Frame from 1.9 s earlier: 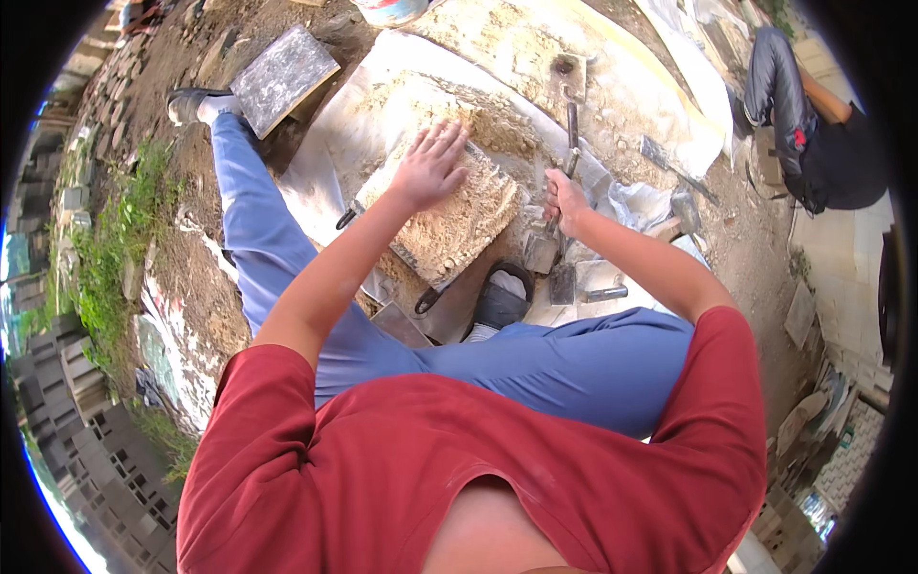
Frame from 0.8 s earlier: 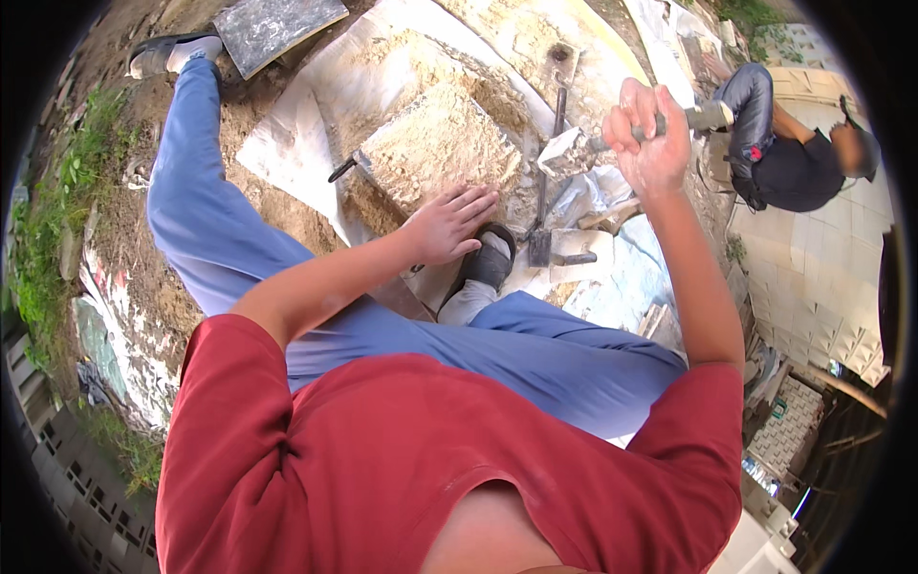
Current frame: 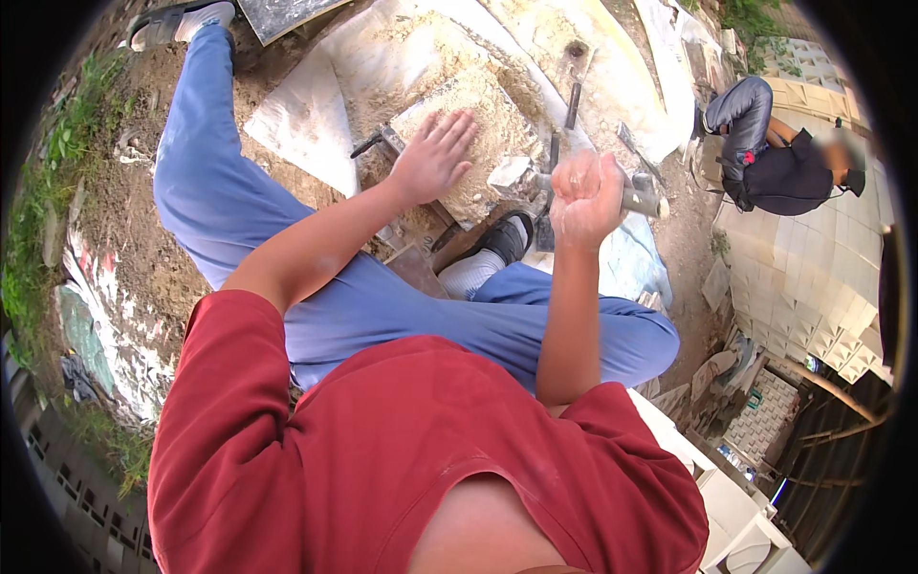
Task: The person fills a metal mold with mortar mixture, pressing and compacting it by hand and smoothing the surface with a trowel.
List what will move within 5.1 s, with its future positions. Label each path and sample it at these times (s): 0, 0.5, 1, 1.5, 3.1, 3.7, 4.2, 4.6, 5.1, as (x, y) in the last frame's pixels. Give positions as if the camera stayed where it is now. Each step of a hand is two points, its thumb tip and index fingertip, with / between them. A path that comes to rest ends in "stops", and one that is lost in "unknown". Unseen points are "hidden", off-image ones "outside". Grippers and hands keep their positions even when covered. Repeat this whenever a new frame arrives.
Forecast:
metal tamper with block head: (571, 187) (539, 207) (531, 204) (527, 198) (494, 136) (482, 110) (467, 101) (433, 91) (501, 82)
right hand: (604, 152)/(590, 191) (551, 175)/(542, 205) (548, 172)/(535, 198) (537, 165)/(531, 193) (513, 95)/(507, 128) (499, 62)/(490, 95) (480, 53)/(473, 88) (442, 48)/(441, 82) (535, 38)/(534, 66)

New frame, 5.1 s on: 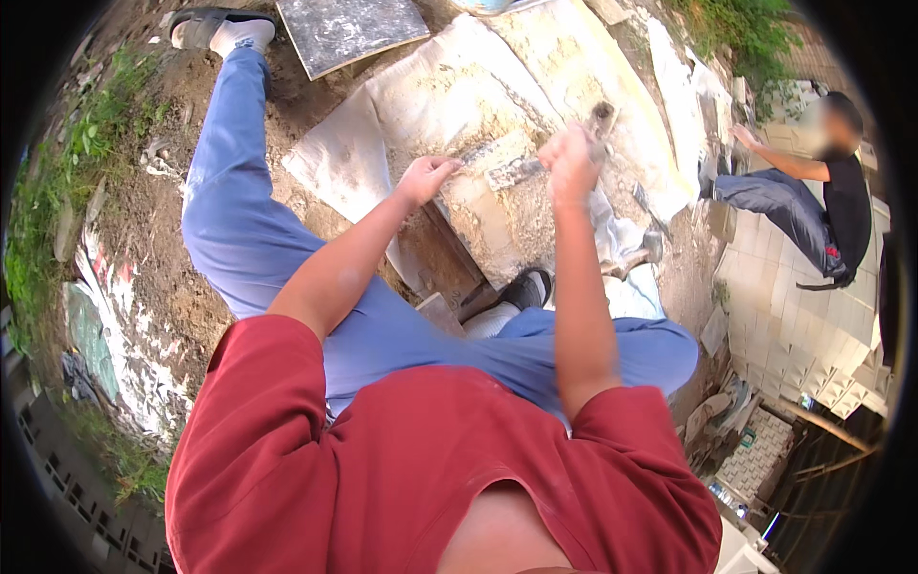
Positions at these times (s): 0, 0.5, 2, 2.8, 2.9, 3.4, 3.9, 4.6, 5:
metal tamper with block head: (545, 162) (569, 163) (597, 198) (602, 207) (596, 196) (592, 205) (605, 211) (650, 226) (640, 222)
left hand: (459, 167)/(459, 167) (464, 168)/(460, 169) (456, 168)/(453, 167) (455, 165)/(455, 166) (454, 167)/(455, 167) (454, 169)/(454, 169) (450, 163)/(449, 163) (496, 183)/(495, 150) (523, 228)/(528, 195)
right hand: (579, 121)/(576, 151) (605, 115)/(598, 143) (614, 147)/(604, 171) (619, 157)/(610, 186) (607, 151)/(602, 181) (596, 158)/(589, 180) (596, 154)/(589, 177) (661, 171)/(649, 195) (617, 178)/(612, 188)

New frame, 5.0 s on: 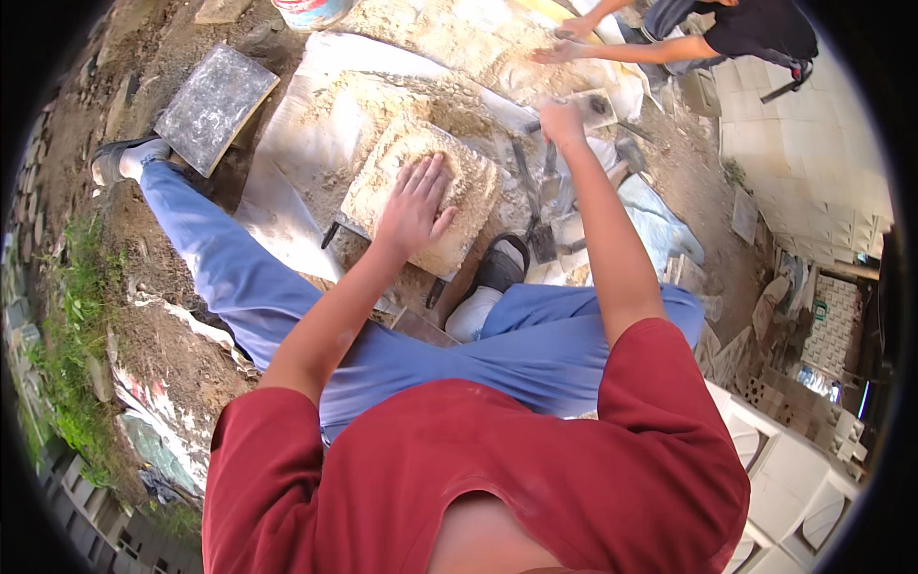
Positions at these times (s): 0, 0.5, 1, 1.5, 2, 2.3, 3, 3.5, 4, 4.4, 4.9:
metal tamper with block head: (562, 141) (556, 142) (521, 163) stops
long metal chisel with flat blade: (531, 198) (531, 198) (525, 201) (590, 236) (493, 276) (495, 257) (523, 278) (512, 271) (496, 271) (488, 276) (516, 266)
left hand: (451, 205)/(442, 169) (444, 205)/(442, 174) (461, 228)/(480, 197) (435, 178)/(439, 147) (376, 160)/(352, 150) (375, 159)/(357, 172) stops
right hand: (542, 100)/(542, 113) (529, 121)/(538, 124) (514, 181)/(527, 175) (619, 165)/(610, 205) (502, 203)/(505, 243) (510, 194)/(508, 231) (523, 215)/(519, 251) (512, 211)/(512, 245) (503, 215)/(500, 250) (495, 220)/(492, 252) (520, 205)/(514, 239)

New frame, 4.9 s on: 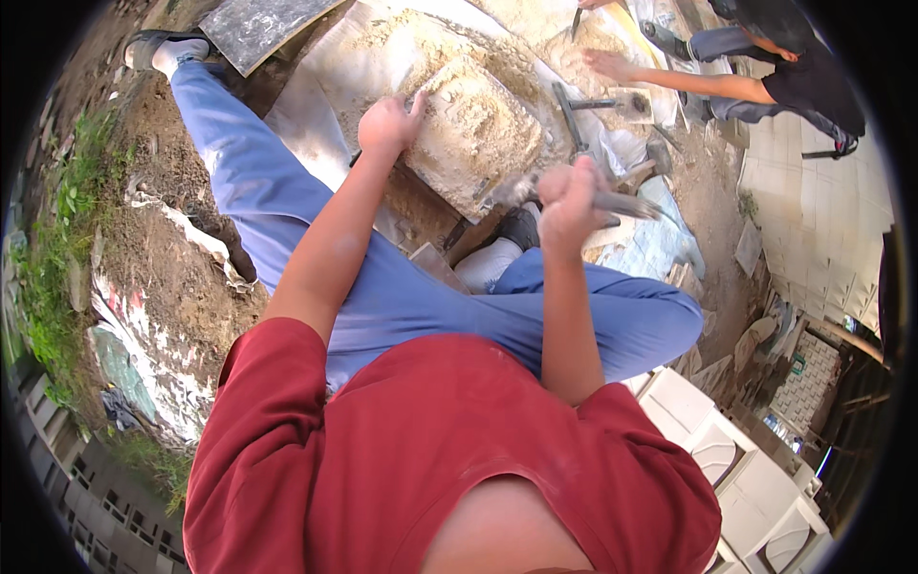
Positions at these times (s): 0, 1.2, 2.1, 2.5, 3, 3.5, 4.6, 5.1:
long metal chisel with flat blade: (571, 198) (579, 153) (588, 165) (568, 155) (557, 161) (582, 143) (583, 129) (612, 104)
left hand: (423, 95)/(401, 108) (420, 97)/(398, 112) (422, 96)/(399, 111) (419, 98)/(397, 114) (421, 95)/(399, 108) (420, 98)/(397, 110) (438, 100)/(420, 74) (479, 109)/(473, 69)
right hand: (568, 156)/(557, 187) (587, 125)/(577, 153) (598, 127)/(584, 156) (574, 124)/(565, 152) (555, 128)/(546, 151) (589, 111)/(577, 138) (591, 93)/(581, 120) (623, 72)/(615, 103)

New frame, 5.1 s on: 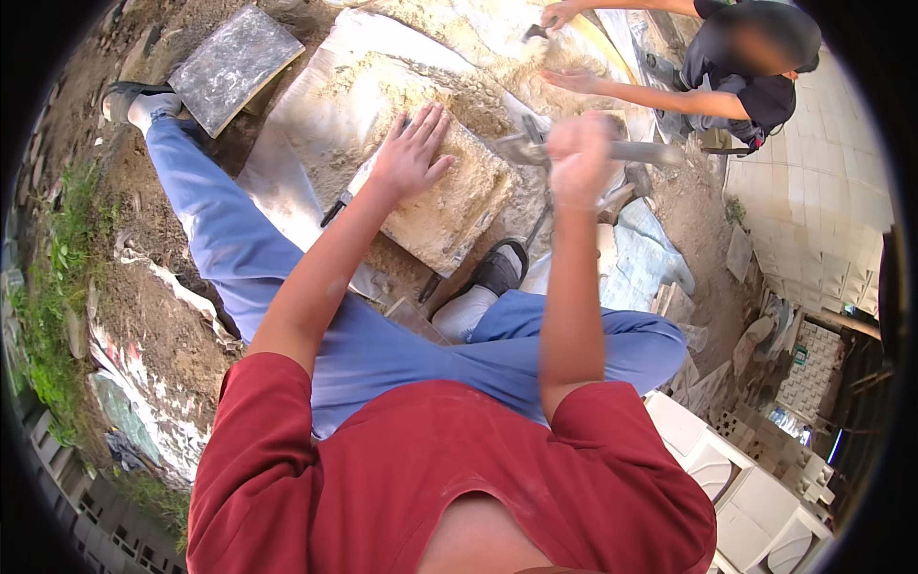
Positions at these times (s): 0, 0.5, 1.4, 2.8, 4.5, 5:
long metal chisel with flat blade: (581, 149) (557, 144) (528, 139) (512, 96) (468, 104) (459, 90)
left hand: (451, 155)/(443, 112) (449, 156)/(449, 116) (412, 150)/(410, 118) (391, 153)/(387, 159) (384, 146)/(384, 157) (383, 144)/(385, 160)
right hand: (592, 112)/(584, 148) (553, 107)/(549, 137) (525, 110)/(524, 136) (494, 64)/(497, 96) (433, 80)/(441, 106) (462, 44)/(462, 84)

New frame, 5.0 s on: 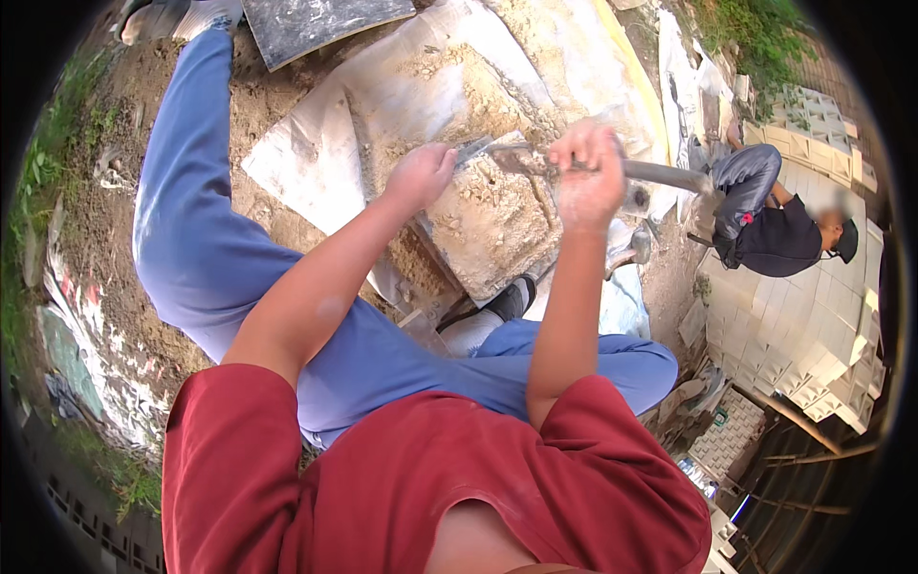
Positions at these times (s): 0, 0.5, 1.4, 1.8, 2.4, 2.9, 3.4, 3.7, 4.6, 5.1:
long metal chisel with flat blade: (591, 166) (609, 170) (580, 160) (601, 181) (534, 183) (526, 196) (519, 213) (511, 210) (567, 260) (510, 230)
left hand: (453, 151)/(443, 165) (452, 148)/(443, 161) (456, 152)/(445, 161) (428, 125)/(446, 160) (415, 124)/(447, 158) (415, 126)/(451, 158) (420, 132)/(454, 161) (421, 135)/(454, 162) (418, 125)/(452, 154) (419, 126)/(451, 156)
right hand: (616, 128)/(596, 163) (643, 143)/(621, 176) (605, 127)/(602, 160) (607, 142)/(600, 174) (537, 148)/(530, 176) (529, 158)/(521, 192) (520, 179)/(516, 211) (511, 190)/(506, 216) (601, 222)/(573, 258) (503, 209)/(512, 240)

